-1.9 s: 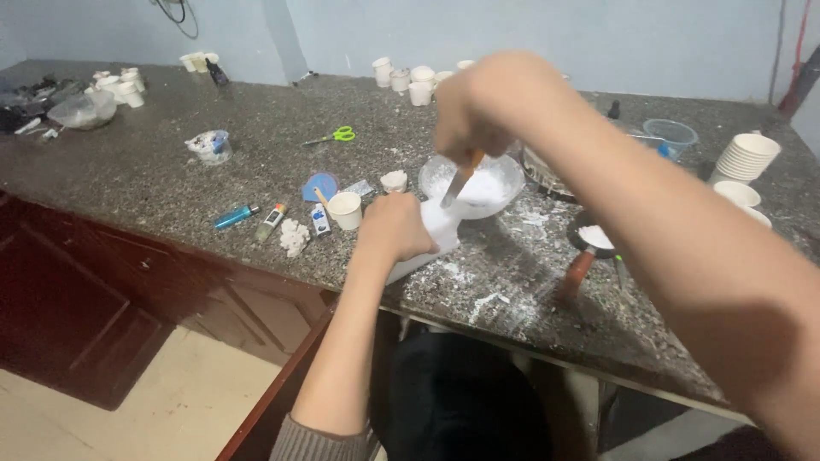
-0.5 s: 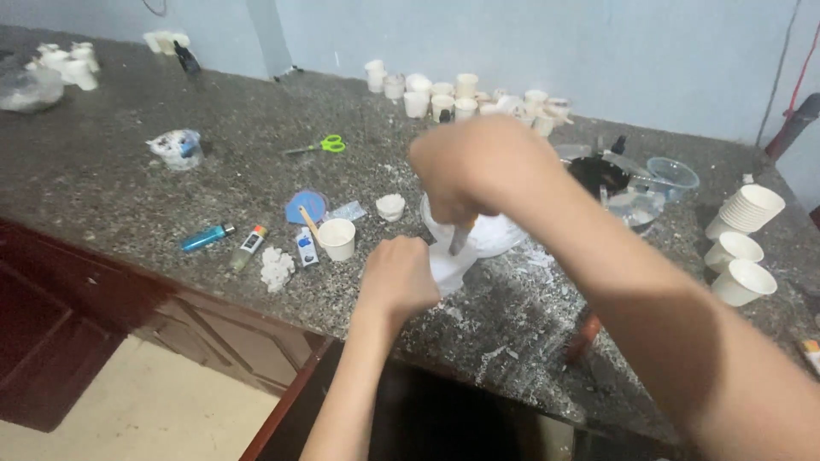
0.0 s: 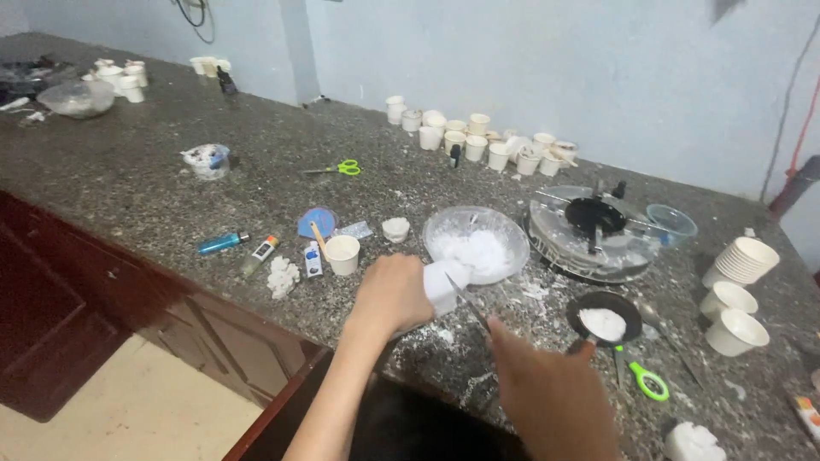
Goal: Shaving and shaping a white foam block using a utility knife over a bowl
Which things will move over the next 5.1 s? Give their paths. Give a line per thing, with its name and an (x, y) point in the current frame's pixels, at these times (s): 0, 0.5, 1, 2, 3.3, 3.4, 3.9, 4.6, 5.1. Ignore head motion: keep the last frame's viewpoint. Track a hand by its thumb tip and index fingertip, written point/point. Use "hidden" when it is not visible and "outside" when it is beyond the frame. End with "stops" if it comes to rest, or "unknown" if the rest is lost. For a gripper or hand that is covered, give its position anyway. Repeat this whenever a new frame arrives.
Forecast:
white foam block: (438, 289) (435, 288) (447, 216) (466, 222) (491, 223) (488, 217) (476, 219) stops
knife with yellow-orange handle: (488, 325) (490, 352) (506, 290) (563, 272) (539, 230) (540, 219) (525, 229) (514, 234) (518, 235)
left hand: (419, 306)/(412, 292) (442, 309)/(414, 288) (455, 240)/(436, 230) (491, 221)/(467, 201) (490, 245)/(468, 213) (488, 239)/(462, 207) (478, 238)/(469, 216) (480, 241)/(469, 225) (481, 247)/(471, 222)
right hand: (497, 355)/(492, 321) (493, 378)/(498, 331) (515, 316)/(513, 272) (571, 276)/(566, 271) (545, 233)/(534, 226) (546, 224)/(536, 217) (534, 242)/(529, 221) (520, 249)/(519, 227) (521, 248)/(522, 230)

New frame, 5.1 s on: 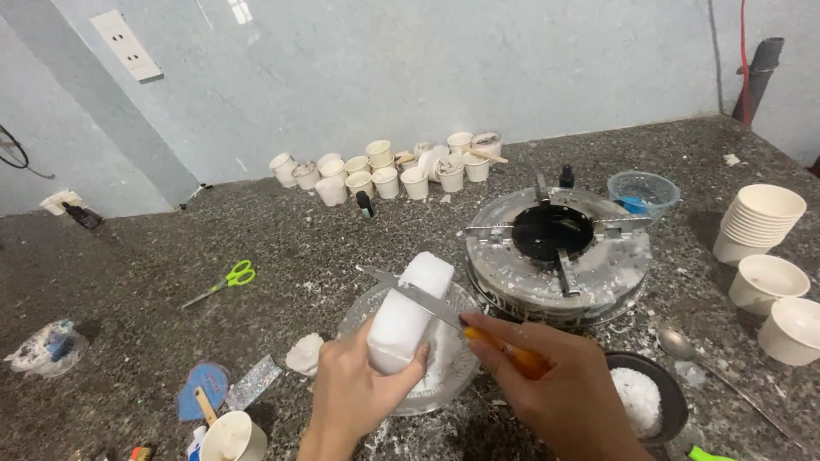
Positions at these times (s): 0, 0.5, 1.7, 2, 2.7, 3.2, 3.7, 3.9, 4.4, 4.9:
knife with yellow-orange handle: (464, 327) (467, 324) (490, 327) (489, 322) (482, 319) (489, 321) (487, 317) (490, 324) (487, 324) (479, 337)
left hand: (425, 356)/(400, 317) (426, 353)/(401, 318) (415, 343)/(387, 297) (428, 348)/(389, 287) (419, 350)/(387, 301) (427, 356)/(389, 306) (419, 349)/(382, 306) (426, 358)/(388, 305) stops
right hand: (476, 348)/(468, 315) (479, 348)/(467, 318) (498, 339)/(488, 316) (498, 339)/(486, 312) (505, 345)/(492, 321) (506, 341)/(493, 316) (503, 339)/(495, 315) (505, 339)/(495, 316) (503, 343)/(490, 318) (492, 356)/(490, 331)

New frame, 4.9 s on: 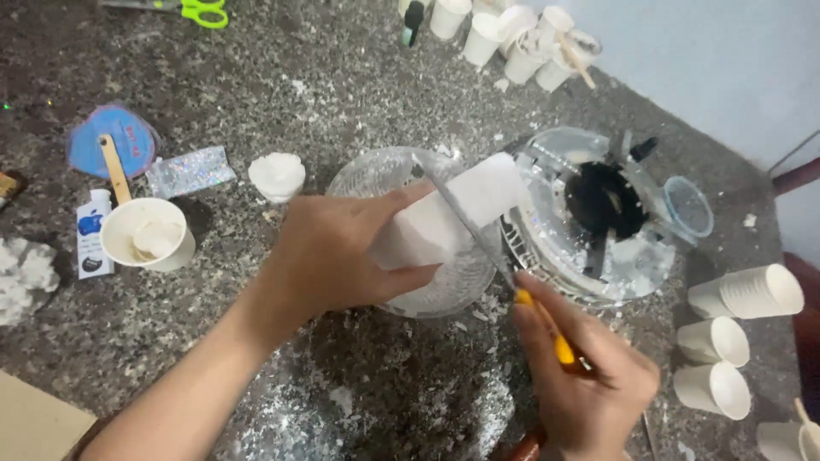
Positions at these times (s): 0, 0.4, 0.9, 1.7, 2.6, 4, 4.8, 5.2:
knife with yellow-orange handle: (514, 286) (518, 286) (555, 268) (526, 240) (507, 243) (487, 257) (481, 283) (486, 257)
left hand: (435, 269)/(428, 193) (437, 270)/(425, 190) (436, 269)/(431, 193) (432, 272)/(425, 188) (431, 277)/(429, 191) (447, 262)/(439, 180) (445, 244)/(431, 175) (442, 242)/(431, 169)
right hand: (517, 311)/(532, 288) (518, 309)/(540, 280) (559, 292)/(581, 267) (529, 257)/(546, 243) (507, 255)/(523, 205) (480, 265)/(497, 303) (482, 283)/(490, 326) (479, 270)/(499, 310)

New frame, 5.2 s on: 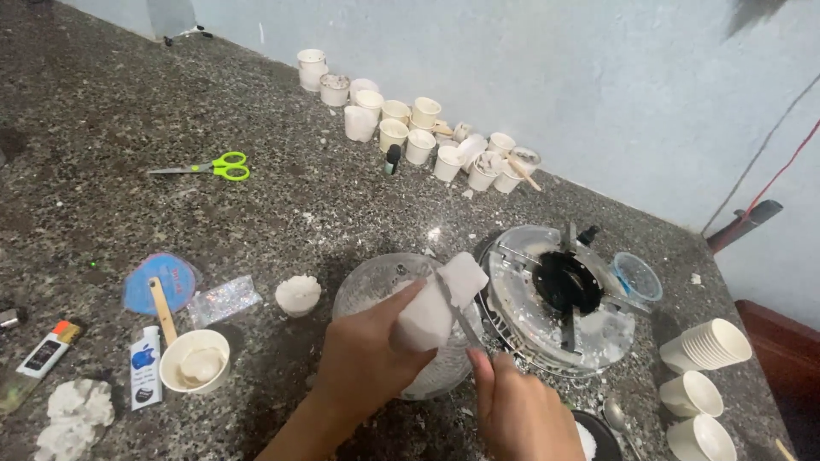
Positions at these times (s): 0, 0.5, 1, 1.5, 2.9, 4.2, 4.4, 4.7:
white foam block: (438, 303) (431, 296) (420, 286) (419, 285) (416, 282) (410, 284) stops
knife with yellow-orange handle: (475, 343) (469, 321) (445, 317) (451, 320) (459, 299) (474, 293) (470, 288) (466, 285)
left hand: (437, 338)/(421, 281) (429, 340)/(411, 277) (421, 321)/(403, 265) (419, 326)/(405, 264) (415, 322)/(400, 263) stops
right hand: (471, 356)/(494, 390) (463, 330)/(477, 372) (443, 339)/(468, 376) (444, 336)/(467, 381) (469, 315)/(458, 314) (479, 288)/(486, 345) (477, 283)/(497, 335) (468, 281)/(491, 333)

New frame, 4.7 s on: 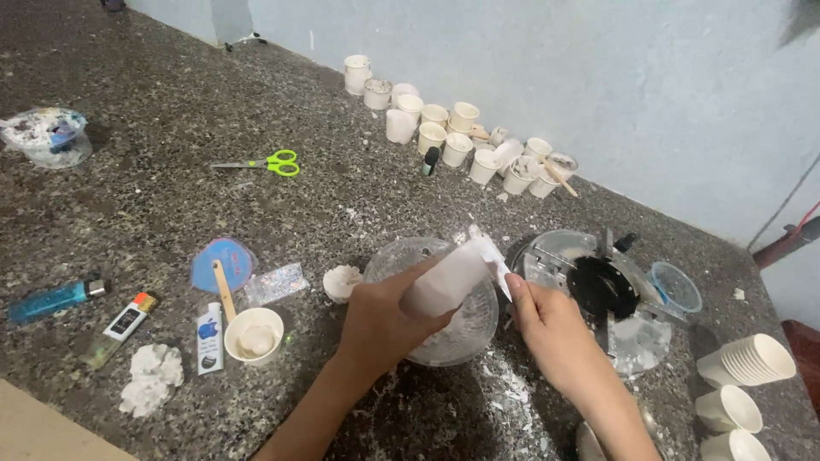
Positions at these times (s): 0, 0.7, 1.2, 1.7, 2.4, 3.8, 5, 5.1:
knife with yellow-orange handle: (504, 282) (495, 264) (489, 256) (485, 253) (490, 263) (479, 253) (486, 285) (486, 284)
right hand: (506, 278)/(526, 329) (495, 265)/(507, 319) (499, 267)/(498, 323) (497, 266)/(494, 323) (499, 274)/(501, 336) (484, 265)/(482, 325) (489, 291)/(498, 352) (491, 295)/(507, 352)

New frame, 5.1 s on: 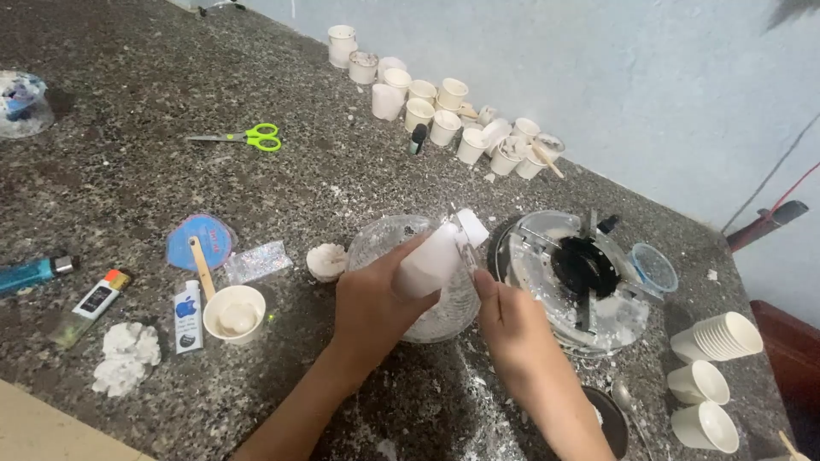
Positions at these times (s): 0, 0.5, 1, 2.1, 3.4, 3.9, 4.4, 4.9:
knife with yellow-orange handle: (473, 262) (462, 255) (453, 236) (471, 254) (491, 251) (493, 254) (508, 256) (517, 268)
left hand: (439, 288)/(425, 235) (435, 280)/(411, 230) (442, 276)/(414, 230) (438, 280)/(416, 232) (434, 280)/(410, 228) (434, 278)/(412, 234) (429, 277)/(409, 233) (432, 282)/(418, 224)
right hand: (477, 273)/(492, 329) (464, 263)/(463, 326) (456, 248)/(445, 303) (464, 262)/(469, 295) (497, 274)/(497, 306) (494, 267)/(501, 304) (515, 269)/(515, 305) (532, 276)/(537, 304)

